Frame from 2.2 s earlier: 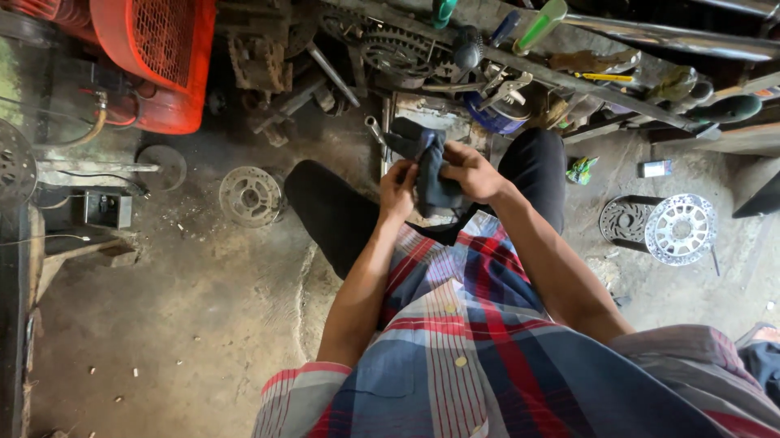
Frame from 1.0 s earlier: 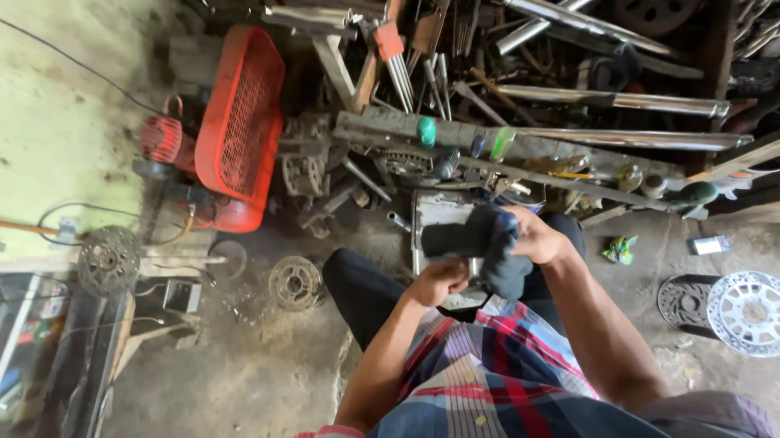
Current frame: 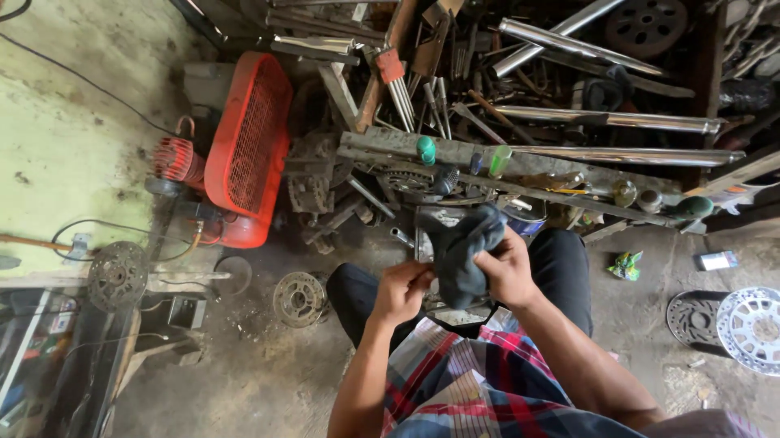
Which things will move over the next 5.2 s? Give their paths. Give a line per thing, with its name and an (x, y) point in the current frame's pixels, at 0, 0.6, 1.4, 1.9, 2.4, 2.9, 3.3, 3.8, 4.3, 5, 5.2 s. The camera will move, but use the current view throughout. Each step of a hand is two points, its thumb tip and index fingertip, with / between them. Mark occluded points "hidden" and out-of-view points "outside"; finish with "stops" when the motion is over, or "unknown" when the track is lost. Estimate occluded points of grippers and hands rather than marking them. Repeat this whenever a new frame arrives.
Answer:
dark grey cloth: (463, 253) (448, 261) (454, 267) (465, 257) (458, 295) (457, 258) (467, 255) (478, 248) (488, 246) (531, 229) (525, 232)
long blue-handled screwdriver: (431, 270) (421, 279) (430, 270) (435, 265) (452, 322) (436, 269) (446, 272) (451, 288) (460, 292) (472, 296) (477, 297)
left hand: (427, 273)/(429, 273) (418, 275)/(418, 275) (433, 297)/(434, 301) (423, 283)/(422, 279) (443, 324)/(444, 333) (425, 283)/(424, 278) (434, 285)/(438, 283) (448, 297)/(451, 296) (458, 297)/(460, 304) (461, 312)/(465, 327) (466, 314)/(469, 327)
right hand: (474, 249)/(476, 235) (455, 259)/(458, 247) (461, 272)/(463, 265) (471, 256)/(471, 257) (473, 298)/(471, 291) (458, 262)/(462, 255) (475, 258)/(473, 243) (498, 232)/(486, 243) (514, 215)/(483, 213) (573, 197)/(547, 189) (549, 205)/(527, 208)

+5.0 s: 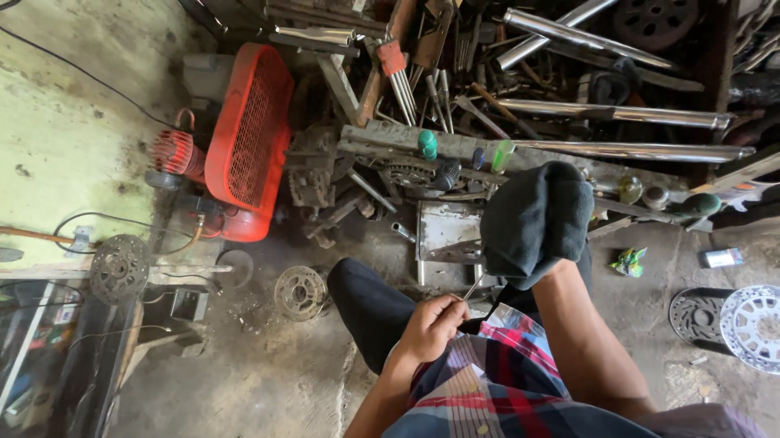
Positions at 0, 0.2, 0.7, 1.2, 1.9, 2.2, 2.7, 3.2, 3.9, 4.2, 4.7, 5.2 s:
dark grey cloth: (534, 220) (528, 224) (462, 253) (517, 236) (471, 258) (515, 227) (507, 235) (489, 250) (511, 232) (496, 236) (488, 250) (481, 259)
long blue-handled screwdriver: (473, 288) (478, 290) (472, 283) (476, 308) (449, 275) (451, 282) (438, 275) (447, 282) (435, 285) (443, 288) (437, 286) (439, 282)
left hand: (462, 305)/(466, 319) (467, 306)/(470, 320) (459, 301)/(464, 316) (463, 321)/(464, 334) (443, 288)/(448, 291) (437, 291)/(439, 294) (430, 292)/(435, 292) (440, 292)/(438, 293) (426, 298)/(421, 295) (437, 299)/(430, 296) (436, 294)/(429, 295) (430, 295)/(429, 291)
right hand: (577, 187)/(551, 180) (553, 195)/(531, 199) (486, 230)/(468, 238) (540, 200)/(524, 208) (501, 227)/(477, 232) (544, 193)/(518, 195) (543, 207)/(521, 215) (513, 218)/(490, 226) (542, 210)/(510, 224) (526, 215)/(496, 214) (521, 223)/(488, 224) (510, 230)/(484, 231)

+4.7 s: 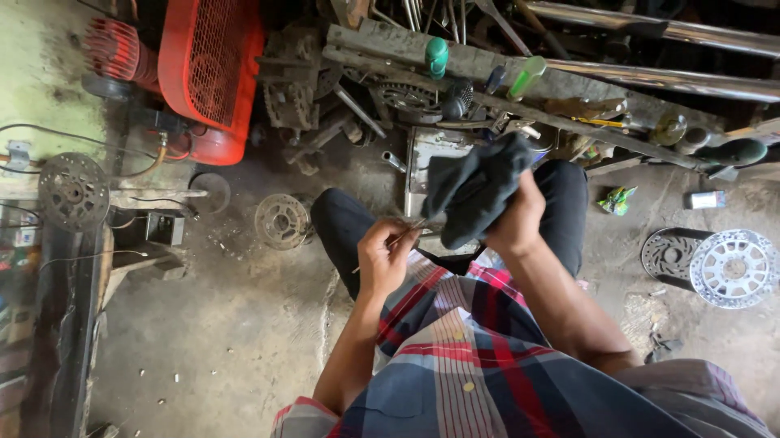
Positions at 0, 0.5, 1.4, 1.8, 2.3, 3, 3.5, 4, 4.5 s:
dark grey cloth: (478, 187) (468, 197) (490, 191) (484, 195) (519, 184) (466, 194) (468, 195) (464, 200) (454, 197)
long blue-handled screwdriver: (418, 224) (419, 219) (427, 216) (421, 231) (433, 232) (412, 226) (411, 225) (411, 230) (422, 221)
left hand: (415, 231)/(408, 233) (408, 232)/(407, 228) (420, 229)/(416, 222) (428, 227)/(424, 223) (420, 240)/(413, 238) (401, 237)/(395, 234) (399, 235)/(394, 232) (399, 239)/(394, 236) (414, 238)/(410, 234)
right hand: (519, 160)/(481, 158) (504, 167)/(475, 165) (535, 162)/(499, 157) (531, 162)/(494, 166) (570, 146)/(535, 158) (491, 176)/(474, 181) (483, 188)/(474, 186) (485, 177)/(473, 182) (470, 188)/(459, 187)

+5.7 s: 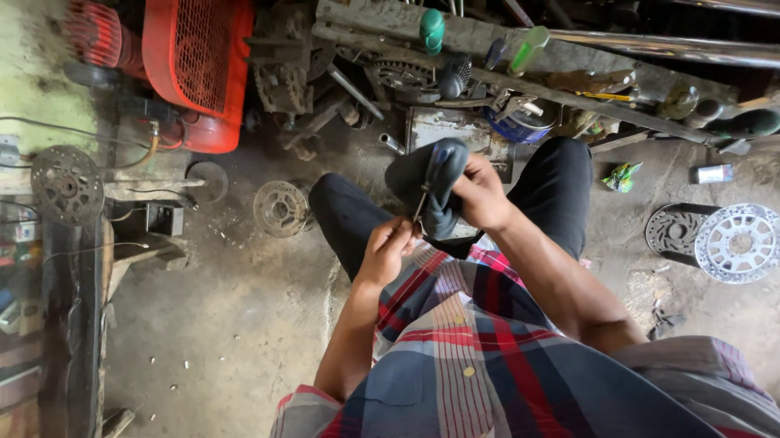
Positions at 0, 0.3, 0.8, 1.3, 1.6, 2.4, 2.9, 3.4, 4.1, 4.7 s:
dark grey cloth: (430, 183) (429, 205) (430, 197) (436, 199) (435, 150) (428, 201) (437, 210) (417, 191) (395, 199) (379, 195)
long blue-handled screwdriver: (419, 212) (419, 210) (423, 218) (410, 205) (392, 170) (406, 187) (405, 194) (399, 159) (385, 165) (373, 171)
left hand: (407, 223)/(415, 238) (407, 217)/(415, 236) (400, 213)/(383, 176) (432, 209)/(414, 180) (342, 189)/(327, 177) (402, 218)/(391, 210) (416, 225)/(411, 219) (413, 220)/(402, 207) (389, 226)/(407, 223) (393, 234)/(376, 235)
right hand: (448, 177)/(436, 178) (438, 196)/(430, 196) (432, 205)/(427, 200) (419, 224)/(416, 212) (426, 176)/(420, 163) (426, 170)/(423, 180) (406, 184)/(419, 192) (403, 180)/(410, 189) (391, 202)/(400, 214) (377, 209)/(378, 202)

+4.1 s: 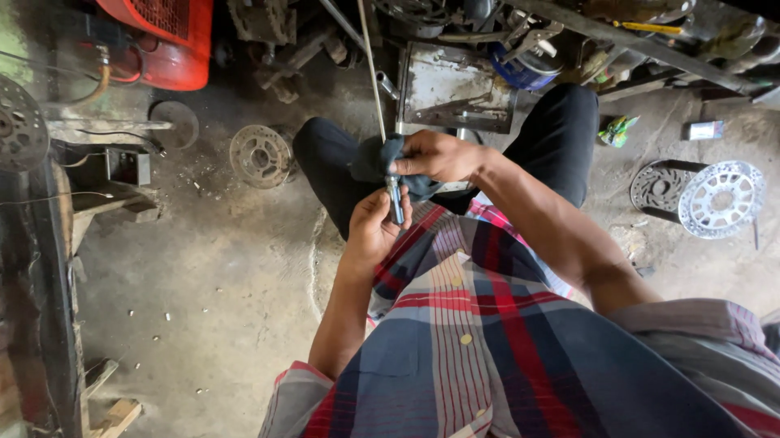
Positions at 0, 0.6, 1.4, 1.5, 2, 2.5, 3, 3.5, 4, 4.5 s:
dark grey cloth: (392, 164) (376, 160) (384, 76) (383, 79) (394, 118) (385, 81) (378, 72) (364, 81) (373, 83) (353, 80)
long blue-handled screwdriver: (381, 127) (368, 132) (377, 156) (376, 160) (368, 172) (375, 157) (369, 151) (371, 159) (368, 156) (358, 136)
left hand: (385, 194)/(404, 190) (389, 202)/(371, 203) (371, 241)/(360, 237) (364, 241)/(357, 234) (323, 241)/(338, 238) (357, 230)/(368, 231) (366, 227)/(367, 218) (357, 241)/(370, 241) (356, 236)/(377, 238) (369, 206)/(376, 200)
right hand: (389, 168)/(398, 181) (373, 176)/(374, 168) (389, 77)/(390, 92) (391, 79)/(392, 97) (412, 65)/(386, 75) (398, 43)/(404, 66) (377, 47)/(378, 61) (390, 20)/(372, 25) (380, 20)/(359, 51) (337, 34)/(336, 48)

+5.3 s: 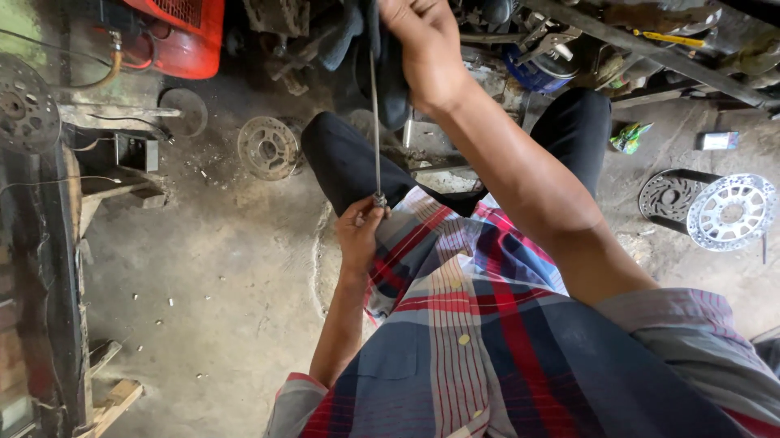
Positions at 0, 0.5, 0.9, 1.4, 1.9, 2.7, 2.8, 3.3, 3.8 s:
dark grey cloth: (368, 58) (367, 71) (380, 127) (406, 133) (402, 151) (404, 148) (404, 148) (403, 137) (447, 116)
long blue-handled screwdriver: (375, 131) (375, 132) (355, 87) (367, 89) (341, 120) (339, 124) (337, 123) (326, 130) (311, 124)
left hand: (380, 208)/(378, 199) (381, 193)/(389, 183) (376, 170)/(388, 157) (384, 163)/(383, 150) (370, 141)/(374, 130) (368, 139)/(371, 126) (365, 137)/(365, 126) (358, 134)/(350, 129) (336, 125)/(330, 120)
right hand: outside/(361, 15) (358, 35)/(357, 54) (374, 133)/(371, 133) (403, 152)/(405, 144) (402, 170)/(411, 160) (402, 164)/(418, 161) (403, 163)/(413, 158) (407, 160)/(416, 141) (445, 113)/(443, 119)

